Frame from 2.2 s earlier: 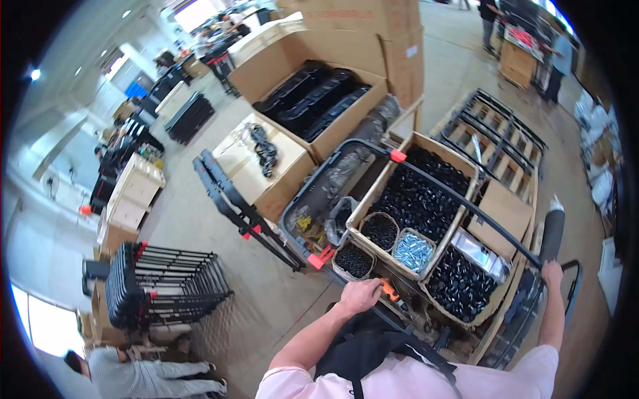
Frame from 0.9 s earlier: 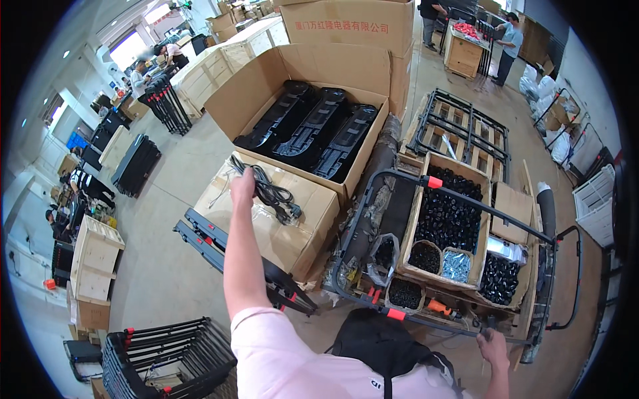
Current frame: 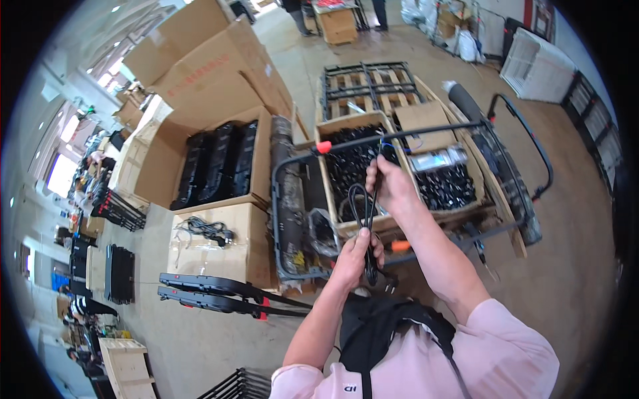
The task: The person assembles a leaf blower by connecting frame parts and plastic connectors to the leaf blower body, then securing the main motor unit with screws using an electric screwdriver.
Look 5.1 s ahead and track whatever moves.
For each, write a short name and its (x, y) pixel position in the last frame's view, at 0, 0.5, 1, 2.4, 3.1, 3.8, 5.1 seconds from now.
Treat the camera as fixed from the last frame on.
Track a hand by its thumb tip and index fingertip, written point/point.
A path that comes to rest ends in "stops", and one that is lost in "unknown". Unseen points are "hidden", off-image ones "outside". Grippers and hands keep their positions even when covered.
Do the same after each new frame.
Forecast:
black power cord: (366, 219) (418, 246) (393, 287) (338, 296) (342, 300) (338, 301) (331, 303)
left hand: (365, 229)/(373, 244) (413, 273)/(412, 287) (320, 303)/(294, 281) (311, 284)/(306, 278) (316, 285)/(324, 280) (317, 287)/(323, 283) (313, 286)/(319, 286)
right hand: (380, 154)/(373, 164) (443, 135)/(438, 144) (413, 290)/(415, 308) (349, 298)/(358, 308) (348, 301)/(355, 308) (343, 303)/(349, 310) (335, 304)/(337, 311)

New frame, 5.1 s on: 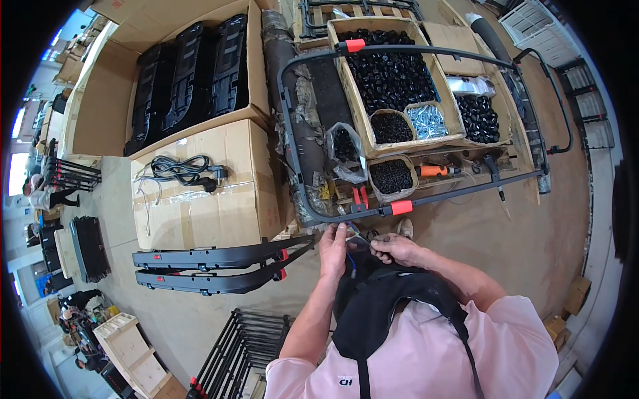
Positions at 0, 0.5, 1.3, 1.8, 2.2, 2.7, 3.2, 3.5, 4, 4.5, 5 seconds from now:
black power cord: (363, 242) (355, 242) (344, 247) (336, 209) (329, 204) (330, 199) (334, 199) (336, 194) (333, 193) (336, 194) (338, 197)
small black cable clip: hidden hidden hidden hidden hidden hidden hidden hidden hidden (357, 161) (378, 237)
left hand: (342, 224)/(348, 223) (361, 265)/(360, 253) (340, 267)/(346, 267) (344, 238)/(348, 232) (340, 227)/(346, 228) (340, 223)/(347, 225) (344, 222)/(351, 222) stops
right hand: (372, 244)/(373, 252) (355, 234)/(351, 242) (335, 182)/(337, 187) (324, 175)/(326, 183) (308, 179)/(314, 178) (330, 163)/(331, 161) (348, 162)/(351, 161) (351, 158)/(352, 159) (346, 155)/(347, 155) (358, 162)/(361, 155) (384, 239)/(378, 236)

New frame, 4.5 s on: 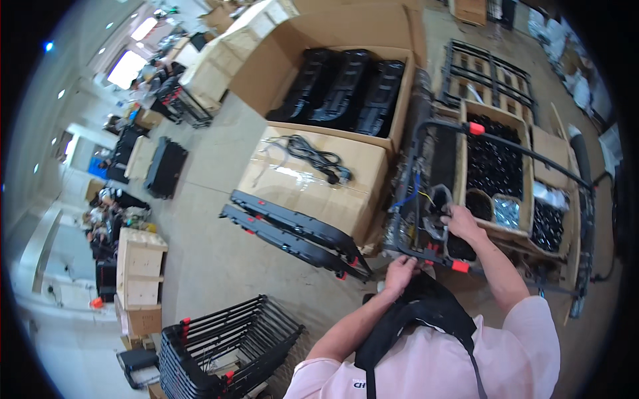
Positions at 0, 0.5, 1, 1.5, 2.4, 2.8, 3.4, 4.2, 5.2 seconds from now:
black power cord: (415, 237) (416, 239) (415, 240) (417, 243) (405, 267) (403, 264) (401, 263) (406, 265) (409, 263)
small black cable clip: (442, 218) (431, 282) (414, 262) (414, 264) (407, 265) (405, 263) (402, 262) (401, 272) (409, 271)
red-handled pliers: (433, 248) (433, 248) (433, 248) (433, 248) hidden hidden hidden (430, 254) (415, 289)
left hand: (414, 258)/(418, 260) (413, 258)/(416, 262) (411, 259)/(412, 262) (413, 264)/(414, 271) (403, 272)/(406, 268) (403, 268)/(405, 268) (401, 267)/(405, 267) (397, 273)/(397, 275) (405, 272)/(409, 276)
right hand: (443, 220)/(447, 216) (434, 285)/(431, 283) (416, 261)/(412, 261) (416, 264)/(412, 267) (411, 268)/(411, 259) (410, 266)/(411, 260) (406, 265)/(406, 261) (421, 275)/(434, 265) (416, 304)/(428, 286)

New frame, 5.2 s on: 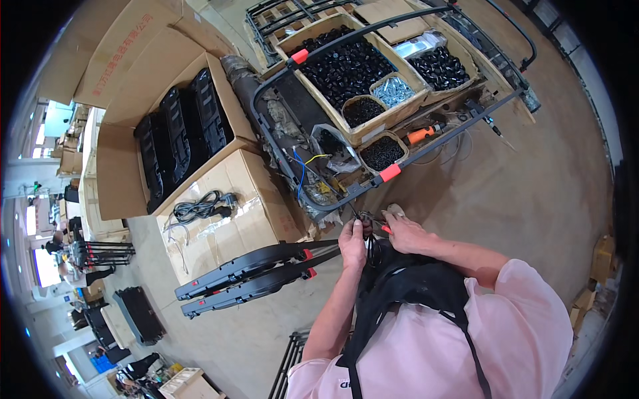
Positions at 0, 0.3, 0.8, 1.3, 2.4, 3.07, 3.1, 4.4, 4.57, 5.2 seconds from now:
black power cord: (352, 211) (348, 213) (345, 213) (339, 199) (344, 204) (347, 202) (346, 203) (358, 231) stops
small black cable clip: (358, 217) (357, 220) (355, 216) (347, 206) hidden (350, 203) (349, 204) hidden hidden hidden
red-handled pliers: (379, 224) (377, 227) (379, 229) (371, 228) (366, 223) (364, 219) (364, 221) (360, 183) stops
black vented plastic cover: (182, 135) (182, 135) (182, 135) (182, 135) (182, 135) (182, 135) (182, 135) (181, 129) (173, 116) (292, 145)
left hand: (356, 221)/(363, 220) (355, 222)/(362, 223) (354, 220)/(355, 217) (328, 188)/(319, 188) (337, 175)/(330, 182) (335, 176)/(329, 184) (334, 176)/(329, 184) (193, 159)/(184, 160) (182, 145)/(175, 150) (313, 205)/(304, 204)
right hand: (391, 236)/(387, 212) (390, 239)/(382, 213) (393, 240)/(379, 210) (381, 243)/(368, 212) (363, 240)/(356, 211) (376, 234)/(368, 211) (377, 235)/(370, 213) (416, 199)/(415, 196) (422, 188)/(417, 187) (312, 152)/(311, 152)

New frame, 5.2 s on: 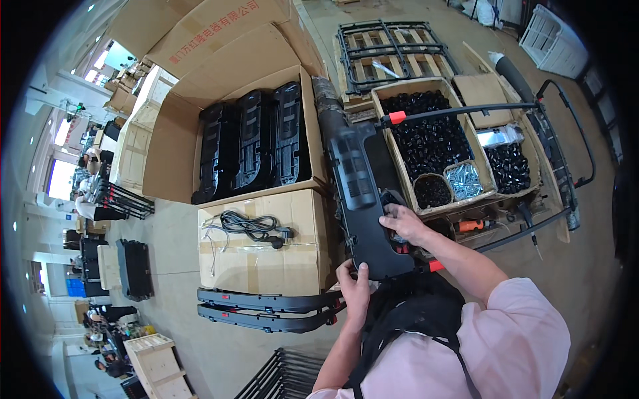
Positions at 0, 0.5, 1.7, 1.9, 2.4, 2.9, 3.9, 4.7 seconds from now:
orange power screwdriver: (471, 225) (471, 225) (471, 225) (467, 223) (494, 225) (505, 267) (518, 228) (437, 230)
handful of small black screws: hidden hidden hidden (425, 233) (427, 238) (427, 238) (432, 238) (396, 240)
left hand: (363, 266)/(354, 260) (371, 270)/(356, 257) (426, 247)/(432, 243) (427, 240)/(427, 235) (436, 229)/(434, 236) (438, 228)/(437, 235) (427, 216)/(434, 220) (382, 226)/(393, 222)
right hand: (380, 219)/(378, 215) (385, 221)/(385, 216) (458, 232)/(456, 235) (451, 224)/(451, 230) (483, 227)/(478, 222) (490, 270)/(493, 261) (496, 237)/(500, 208) (422, 242)/(419, 214)

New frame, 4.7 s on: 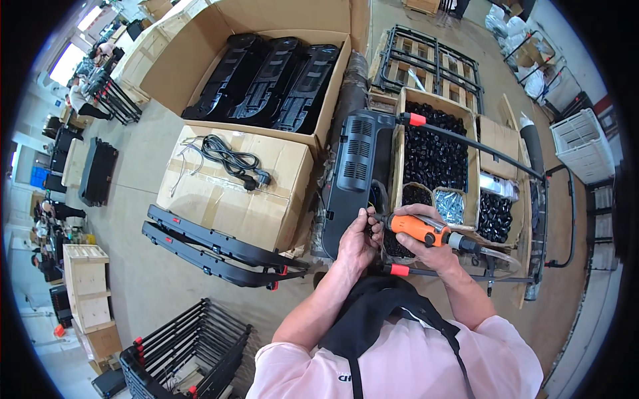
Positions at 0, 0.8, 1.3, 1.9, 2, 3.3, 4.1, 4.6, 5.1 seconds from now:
orange power screwdriver: (421, 230) (372, 163) (373, 164) (373, 166) (374, 165) (356, 165) (447, 242) (444, 273) (418, 278)
handful of small black screws: (368, 228) (342, 214) hidden hidden hidden (355, 233) (381, 260) (386, 276) (376, 287)
left hand: (361, 209)/(372, 211) (339, 200)/(348, 200) (342, 198)/(334, 188) (341, 197)/(334, 186) (342, 196)/(336, 185) (352, 217)/(363, 216) (379, 243)/(388, 241) (380, 257)/(390, 258) (372, 270)/(383, 274)
right hand: (400, 237)/(407, 210) (350, 174)/(355, 149) (352, 173)/(357, 149) (351, 175)/(355, 151) (351, 173)/(355, 150) (341, 178)/(339, 160) (430, 254)/(437, 226) (427, 285)/(432, 259) (401, 287)/(404, 265)

